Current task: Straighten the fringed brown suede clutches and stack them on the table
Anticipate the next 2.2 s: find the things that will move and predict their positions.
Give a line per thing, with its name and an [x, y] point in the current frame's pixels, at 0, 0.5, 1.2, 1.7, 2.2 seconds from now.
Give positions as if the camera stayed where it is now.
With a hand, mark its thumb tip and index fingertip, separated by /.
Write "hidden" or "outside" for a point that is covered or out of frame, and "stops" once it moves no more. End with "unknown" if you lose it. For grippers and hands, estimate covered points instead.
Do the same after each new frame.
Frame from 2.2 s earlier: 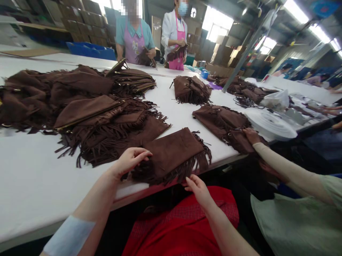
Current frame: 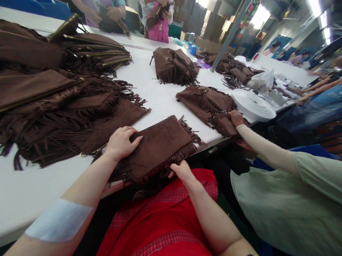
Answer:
right hand: [171, 167]/[169, 170] [175, 172]/[174, 174] [176, 164]/[174, 162] [171, 162]/[171, 165] [170, 181]/[168, 185]

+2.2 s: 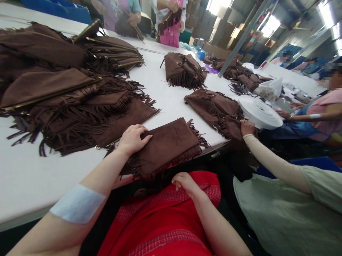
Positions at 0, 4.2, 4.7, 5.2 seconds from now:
fringed brown suede clutch: [165, 146] [153, 144] [162, 151] [161, 151]
left hand: [151, 135]/[149, 133] [154, 144]/[151, 134] stops

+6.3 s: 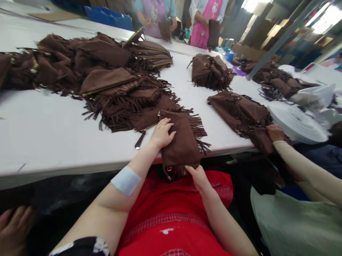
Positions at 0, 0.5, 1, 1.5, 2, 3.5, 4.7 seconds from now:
fringed brown suede clutch: [179, 140] [183, 142] [185, 142] [182, 141] [181, 140] [150, 149] [153, 150]
left hand: [177, 131]/[176, 125] [178, 133]/[176, 126] [177, 132]/[176, 126] [177, 131]/[176, 125] [175, 131]/[176, 125] [173, 138]/[165, 136] [175, 146]/[166, 140]
right hand: [187, 166]/[187, 166] [188, 176]/[187, 173] unknown

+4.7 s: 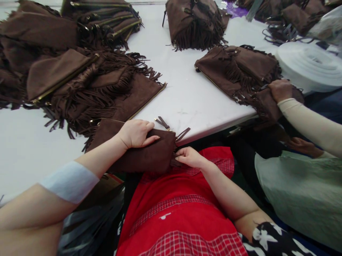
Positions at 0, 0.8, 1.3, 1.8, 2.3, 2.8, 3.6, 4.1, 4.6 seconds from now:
fringed brown suede clutch: [135, 148] [133, 148] [134, 147] [133, 147] [133, 150] [144, 151] [150, 148] [144, 143] [148, 141]
left hand: [159, 137]/[149, 132] [159, 136]/[149, 132] [158, 136]/[149, 132] [158, 135]/[149, 132] [158, 135]/[148, 132] [151, 142]/[138, 129] [132, 171]/[136, 164] [130, 150]/[126, 153] [126, 137]/[112, 134]
right hand: [176, 160]/[174, 162] [191, 151]/[188, 152] [175, 159]/[174, 160] [179, 159]/[178, 159] [188, 154]/[184, 152] [179, 153]/[176, 153] [181, 159]/[181, 158] unknown

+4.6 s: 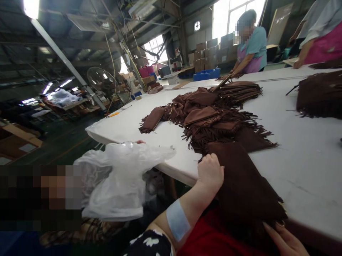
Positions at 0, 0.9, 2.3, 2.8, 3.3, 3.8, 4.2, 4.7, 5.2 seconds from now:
fringed brown suede clutch: [244, 185] [244, 182] [234, 174] [234, 175] [244, 180] [235, 176] [235, 174] stops
left hand: [226, 168]/[216, 160] [245, 169]/[235, 155] unknown

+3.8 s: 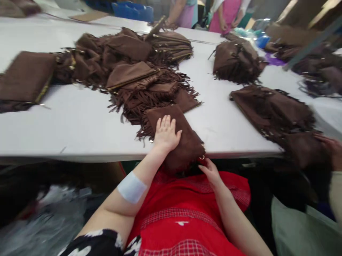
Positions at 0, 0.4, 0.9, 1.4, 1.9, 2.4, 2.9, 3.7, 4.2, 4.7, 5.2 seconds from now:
fringed brown suede clutch: [175, 139] [175, 137] [175, 137] [174, 136] [175, 138] [200, 150] [204, 150] [210, 163] [202, 154] [203, 159] [191, 157]
left hand: [181, 131]/[175, 120] [182, 130]/[175, 119] [182, 130]/[175, 119] [182, 130]/[175, 119] [181, 131]/[176, 120] [150, 131]/[146, 125] [161, 136]/[160, 130] [182, 126]/[182, 123] unknown
right hand: [199, 166]/[198, 160] [188, 168]/[185, 169] [198, 169]/[195, 161] [191, 169]/[188, 170] [190, 159]/[187, 157] [225, 162]/[223, 159] [231, 164]/[227, 159] [235, 174]/[233, 168] [243, 169]/[239, 160] [235, 159]/[233, 163] [225, 177]/[225, 165]

